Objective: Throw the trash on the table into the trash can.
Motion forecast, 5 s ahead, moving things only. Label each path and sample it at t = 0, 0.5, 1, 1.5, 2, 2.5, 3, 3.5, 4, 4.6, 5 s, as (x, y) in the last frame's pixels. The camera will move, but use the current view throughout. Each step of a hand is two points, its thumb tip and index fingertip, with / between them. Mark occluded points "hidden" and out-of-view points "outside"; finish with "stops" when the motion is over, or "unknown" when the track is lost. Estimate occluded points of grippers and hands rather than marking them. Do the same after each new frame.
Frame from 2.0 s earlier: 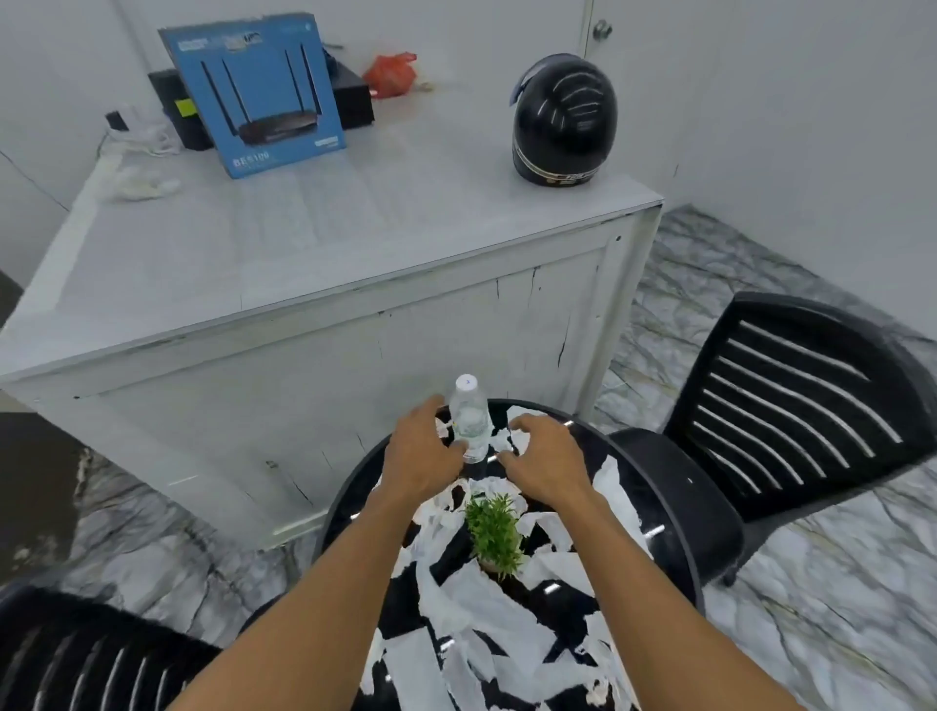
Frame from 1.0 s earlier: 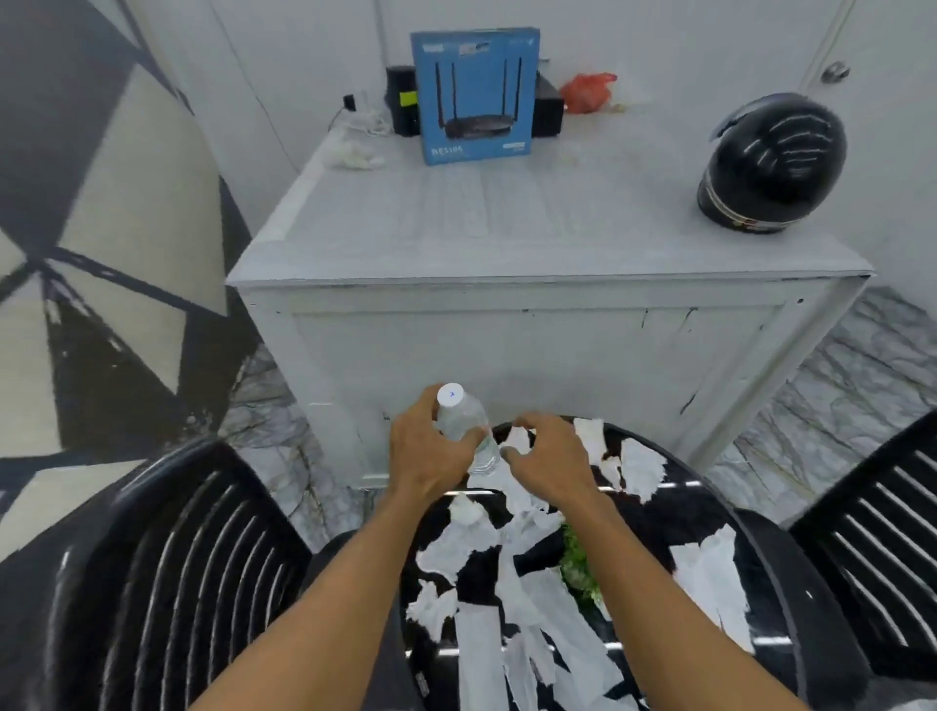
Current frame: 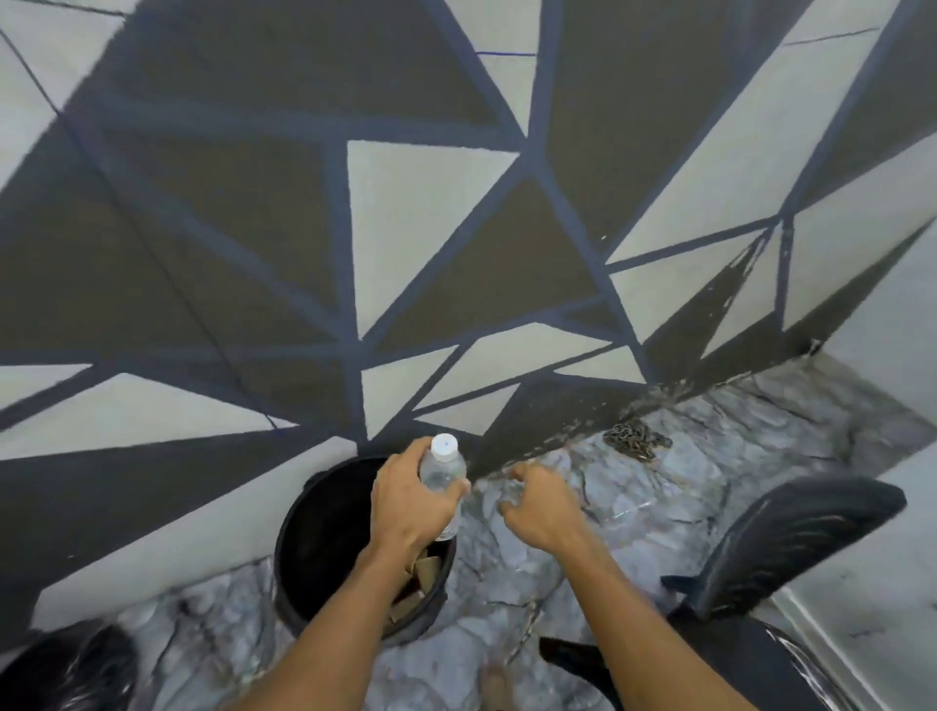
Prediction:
clear plastic water bottle with white cap: (444, 481) (354, 467) (314, 488) hidden hidden hidden hidden hidden hidden hidden hidden
left hand: (469, 483)/(443, 444) (368, 468)/(348, 444) (317, 452)/(300, 436) (358, 438)/(358, 418) (557, 534)/(572, 512) outside outside outside outside outside outside
right hand: (505, 504)/(509, 487) (406, 464)/(409, 448) (359, 456)/(369, 440) (389, 447)/(399, 437) (611, 592)/(637, 574) outside outside outside outside outside outside

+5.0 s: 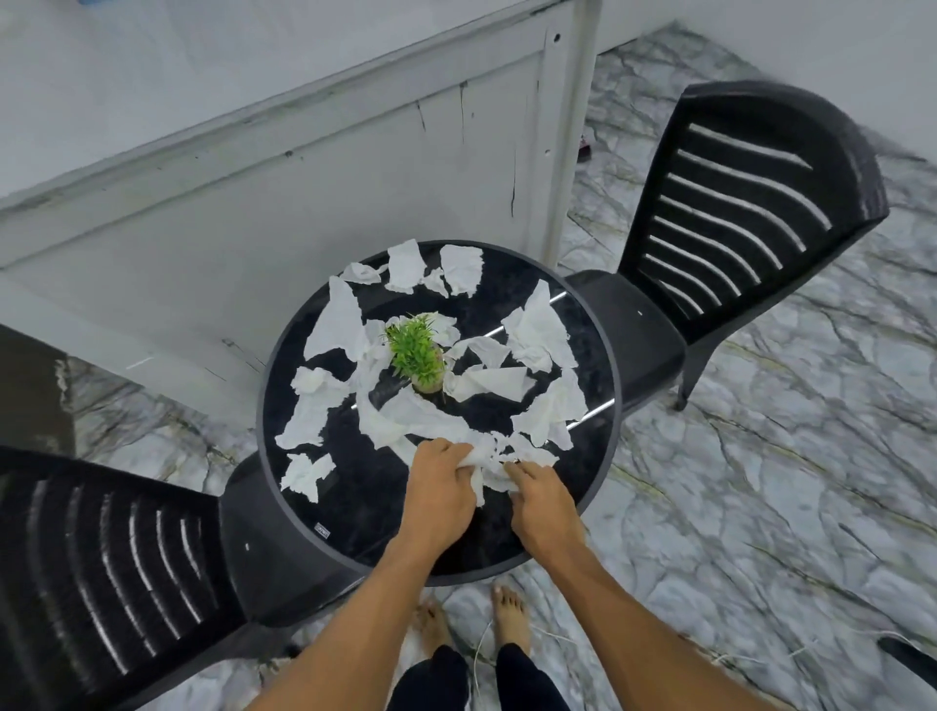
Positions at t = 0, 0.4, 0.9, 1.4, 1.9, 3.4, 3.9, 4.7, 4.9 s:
large bunch of torn white tissues: (490, 459) (487, 457) (491, 445) (533, 420) (522, 415) (484, 426) (442, 441) (350, 442) (331, 414)
left hand: (462, 466)/(476, 464) (456, 466)/(467, 473) (477, 440)/(491, 424) (506, 427)/(514, 409) (495, 411)/(497, 388) (462, 434)/(461, 397) (419, 450)/(418, 439) (316, 441)/(310, 444) (305, 406)/(308, 398)
right hand: (523, 498)/(504, 469) (519, 509)/(494, 459) (523, 495)/(508, 485) (577, 415)/(571, 388) (571, 436)/(561, 437) (512, 421)/(503, 417) (472, 440)/(464, 428) (395, 459)/(400, 461) (405, 468)/(397, 450)

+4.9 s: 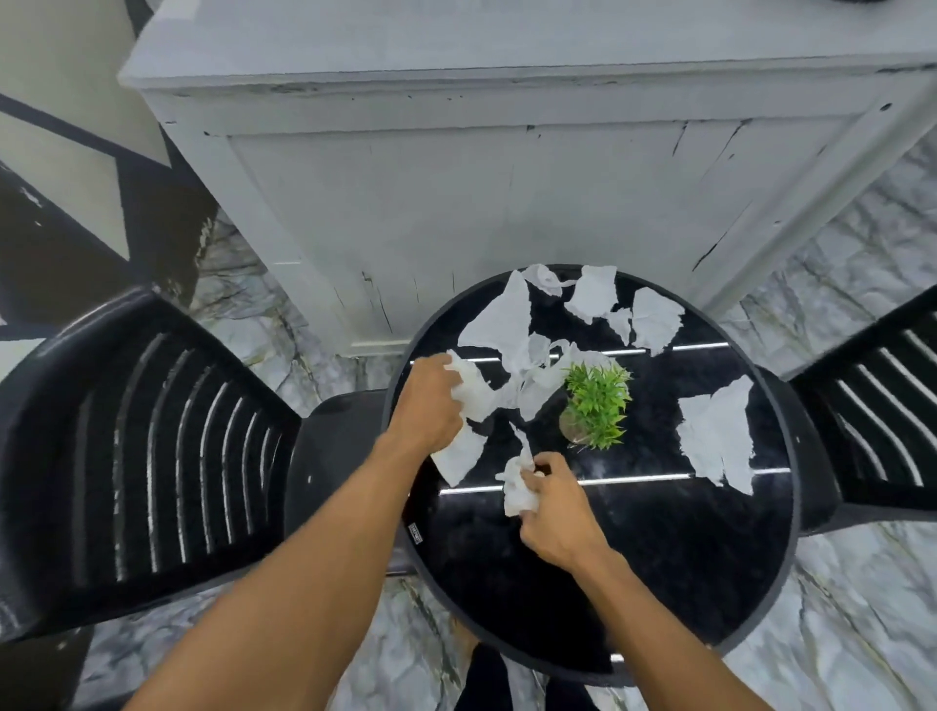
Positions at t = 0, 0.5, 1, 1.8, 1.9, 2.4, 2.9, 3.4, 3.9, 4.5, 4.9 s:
large bunch of torn white tissues: (468, 418) (486, 459) (545, 475) (650, 489) (639, 494) (480, 570) outside outside outside outside outside
crumpled white tissue piece: (717, 434) (717, 434) (717, 434) (701, 451) (696, 460) (552, 539) outside outside outside outside outside
left hand: (453, 403)/(460, 396) (459, 442)/(468, 414) (555, 510)/(531, 477) (646, 516)/(644, 504) (637, 518)/(629, 494) (494, 587)/(467, 558) outside outside outside outside outside
right hand: (527, 516)/(523, 491) (546, 510)/(528, 505) (599, 512)/(580, 498) (729, 497)/(705, 456) (723, 502)/(712, 496) (587, 572)/(608, 570) outside outside outside outside outside

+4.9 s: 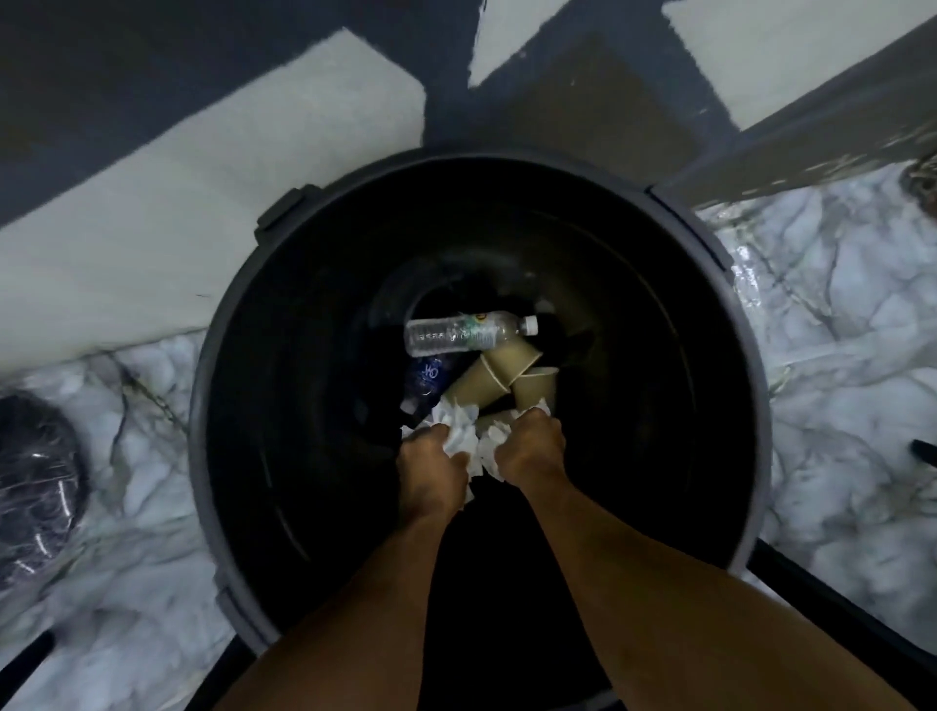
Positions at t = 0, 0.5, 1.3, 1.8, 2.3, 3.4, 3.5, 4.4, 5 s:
large bunch of torn white tissues: (452, 435) (466, 462) hidden hidden hidden hidden hidden hidden hidden
left hand: (466, 457)/(457, 445) (455, 464)/(450, 426) unknown

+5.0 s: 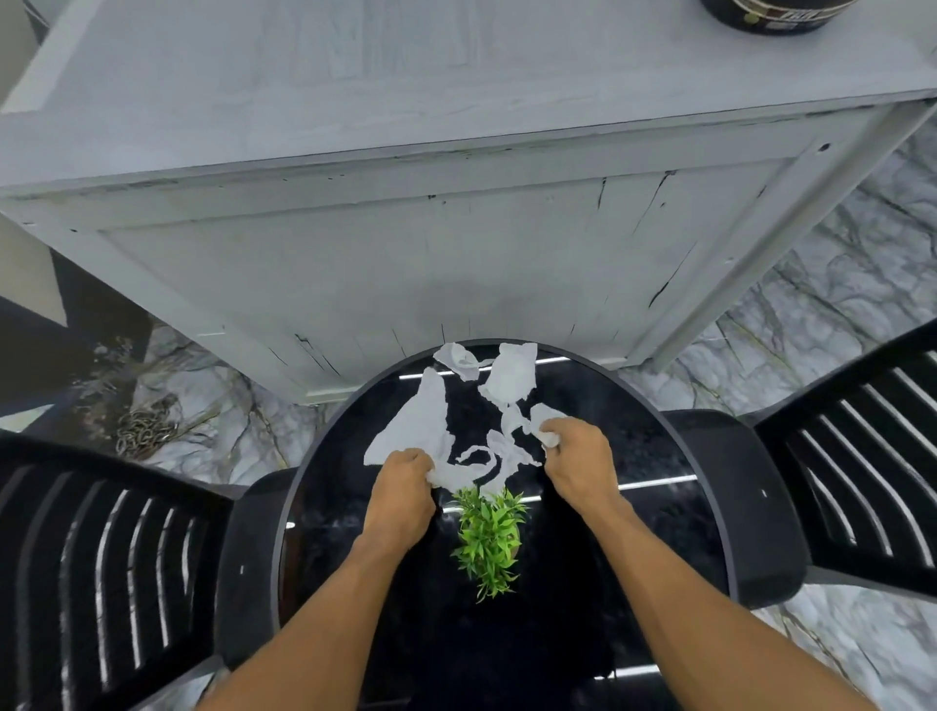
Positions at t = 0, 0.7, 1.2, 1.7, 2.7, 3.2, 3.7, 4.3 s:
small bunch of torn white tissues: (480, 437) (481, 411) (488, 408) (522, 430) (300, 443) outside outside outside
left hand: (407, 497)/(426, 494) (444, 403)/(465, 391) (437, 403)/(455, 411) (489, 409)/(505, 410) (215, 503)/(204, 461) outside outside outside
right hand: (563, 450)/(544, 445) (522, 445)/(512, 419) (524, 419)/(509, 398) (557, 456)/(545, 450) (334, 456)/(328, 442) outside outside outside

